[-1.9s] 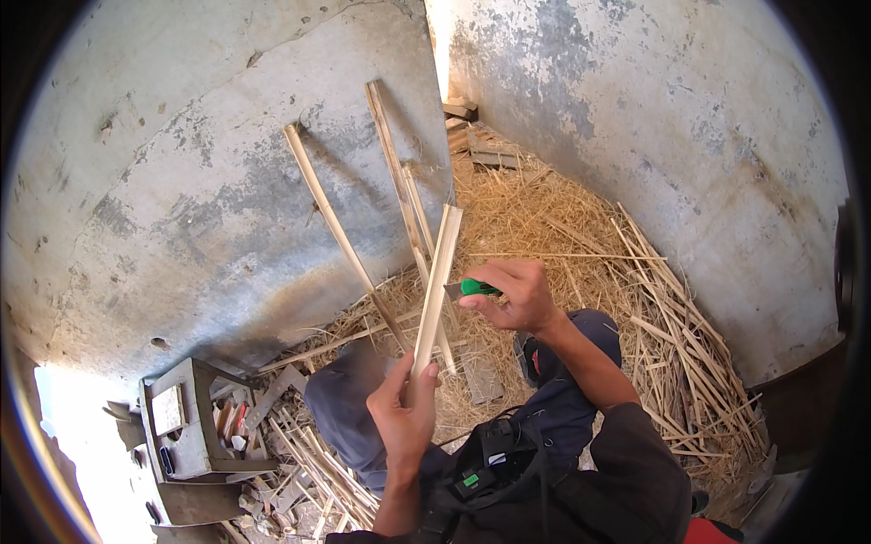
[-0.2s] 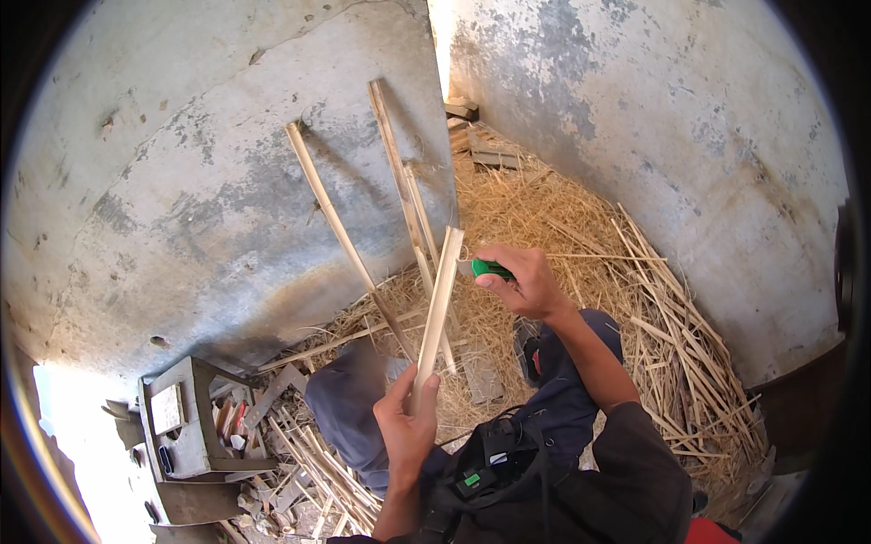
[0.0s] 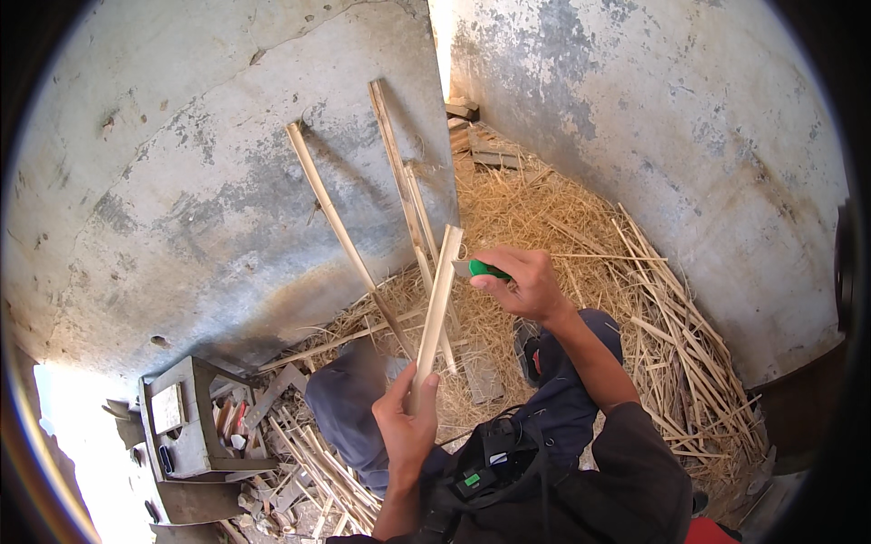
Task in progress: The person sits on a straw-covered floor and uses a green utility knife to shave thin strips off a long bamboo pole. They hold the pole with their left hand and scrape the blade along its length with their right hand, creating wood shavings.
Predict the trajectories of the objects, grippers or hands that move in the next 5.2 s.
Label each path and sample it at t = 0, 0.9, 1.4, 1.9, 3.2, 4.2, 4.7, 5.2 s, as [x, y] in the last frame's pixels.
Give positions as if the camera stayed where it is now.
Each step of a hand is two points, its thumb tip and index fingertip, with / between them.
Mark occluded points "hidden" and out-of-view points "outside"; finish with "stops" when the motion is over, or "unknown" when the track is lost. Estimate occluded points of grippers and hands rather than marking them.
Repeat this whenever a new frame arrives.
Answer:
long bamboo strip: [435, 324] [427, 330] [429, 326] [424, 305] [423, 305] [434, 336] [435, 334] [443, 335]
green utility knife: [483, 269] [481, 254] [483, 258] [454, 313] [458, 304] [487, 259] [487, 275] [509, 251]
left hand: [433, 377]/[419, 365] [422, 387]/[414, 369] [426, 383]/[416, 367] [425, 362]/[415, 347] [427, 365]/[413, 350] [433, 391]/[420, 377] stops
right hand: [473, 280]/[475, 257] [469, 263]/[474, 245] [468, 267]/[464, 264] [444, 328]/[448, 304] [445, 320]/[454, 297] [473, 266]/[480, 252] [486, 249]/[469, 283] [479, 262]/[473, 237]

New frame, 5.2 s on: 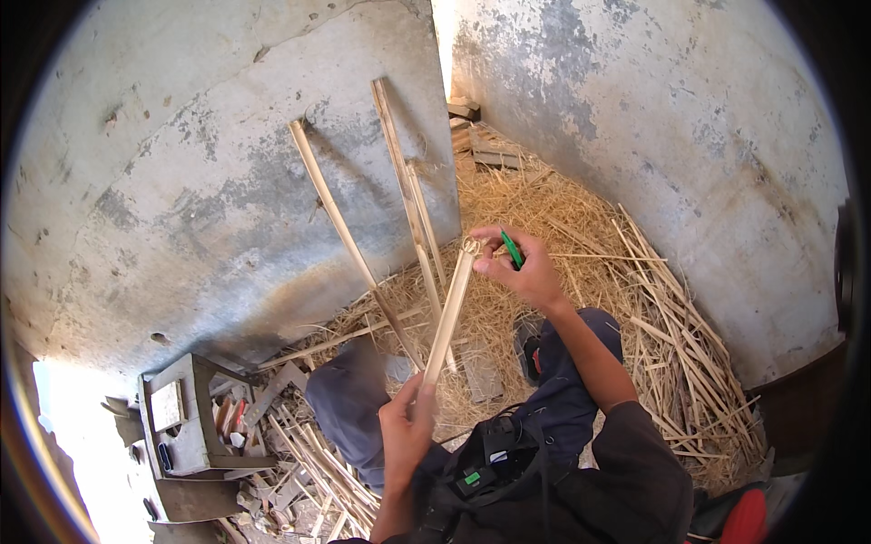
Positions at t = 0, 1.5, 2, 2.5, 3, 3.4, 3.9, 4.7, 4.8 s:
long bamboo strip: [445, 332] [443, 340] [442, 340] [441, 334] [463, 332] [480, 326] [439, 274] [439, 260] [439, 260]
green utility knife: [512, 249] [510, 252] [502, 258] [509, 252] [525, 245] [559, 228] [478, 284] [455, 323] [454, 323]
left hand: [428, 387]/[428, 373] [428, 388]/[430, 375] [425, 387]/[425, 375] [425, 383]/[423, 370] [440, 397]/[429, 371] [430, 431]/[431, 423] [421, 377]/[427, 369] [428, 361]/[439, 352] [427, 362]/[438, 356]
right hand: [482, 260]/[477, 235] [480, 264]/[474, 257] [481, 261]/[482, 256] [483, 255]/[474, 240] [502, 238]/[498, 249] [550, 202]/[535, 205] [473, 291]/[464, 276] [442, 340]/[449, 314] [442, 340]/[449, 315]

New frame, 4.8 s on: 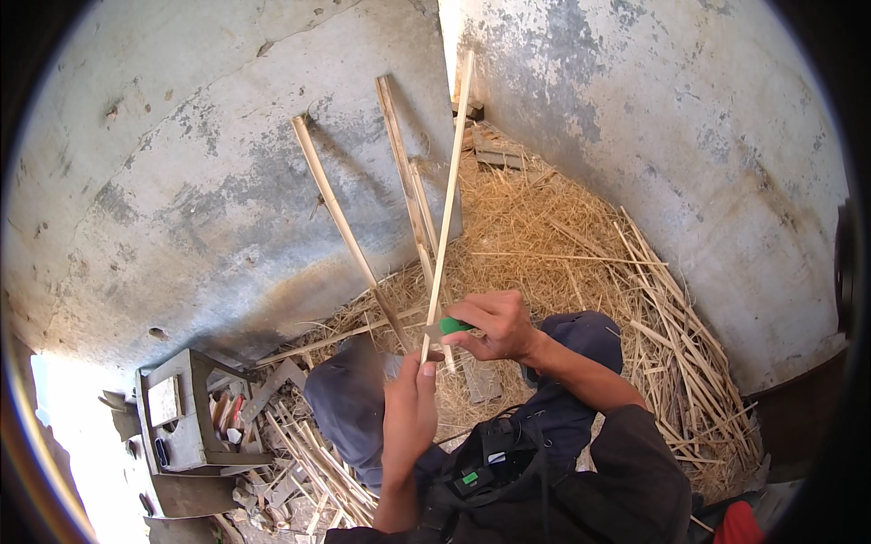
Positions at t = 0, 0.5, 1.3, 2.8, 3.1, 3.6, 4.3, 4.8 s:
long bamboo strip: [441, 261] [434, 258] [428, 259] [454, 276] [490, 306] [474, 294] [469, 265] [442, 260]
green utility knife: [455, 325] [450, 321] [484, 282] [482, 285] [542, 214] [510, 255] [489, 279] [458, 319]
left hand: [427, 364]/[437, 358] [423, 363]/[428, 354] [422, 373]/[418, 357] [432, 390]/[431, 375] [449, 419]/[447, 407] [444, 403]/[436, 387] [447, 354]/[438, 332] [433, 350]/[428, 327]
right hand: [442, 342]/[449, 316] [439, 336]/[449, 310] [473, 294]/[477, 274] [474, 287]/[480, 268] [531, 213]/[531, 211] [481, 271]/[471, 258] [478, 291]/[474, 277] [446, 335]/[453, 310]

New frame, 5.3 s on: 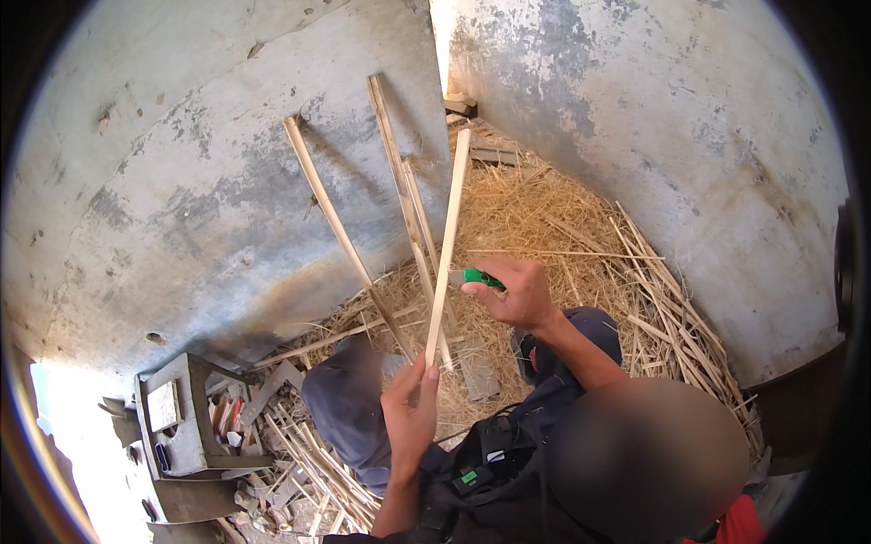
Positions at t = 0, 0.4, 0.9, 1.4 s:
long bamboo strip: [444, 269] [438, 271] [450, 273] [450, 286]
green utility knife: [479, 277] [464, 294] [477, 287] [488, 261]
left hand: [432, 371]/[428, 353] [426, 375]/[419, 356] [432, 387]/[423, 368] [430, 393]/[422, 375]
right hand: [462, 287]/[472, 269] [456, 305]/[458, 282] [467, 299]/[473, 278] [479, 270]/[484, 253]

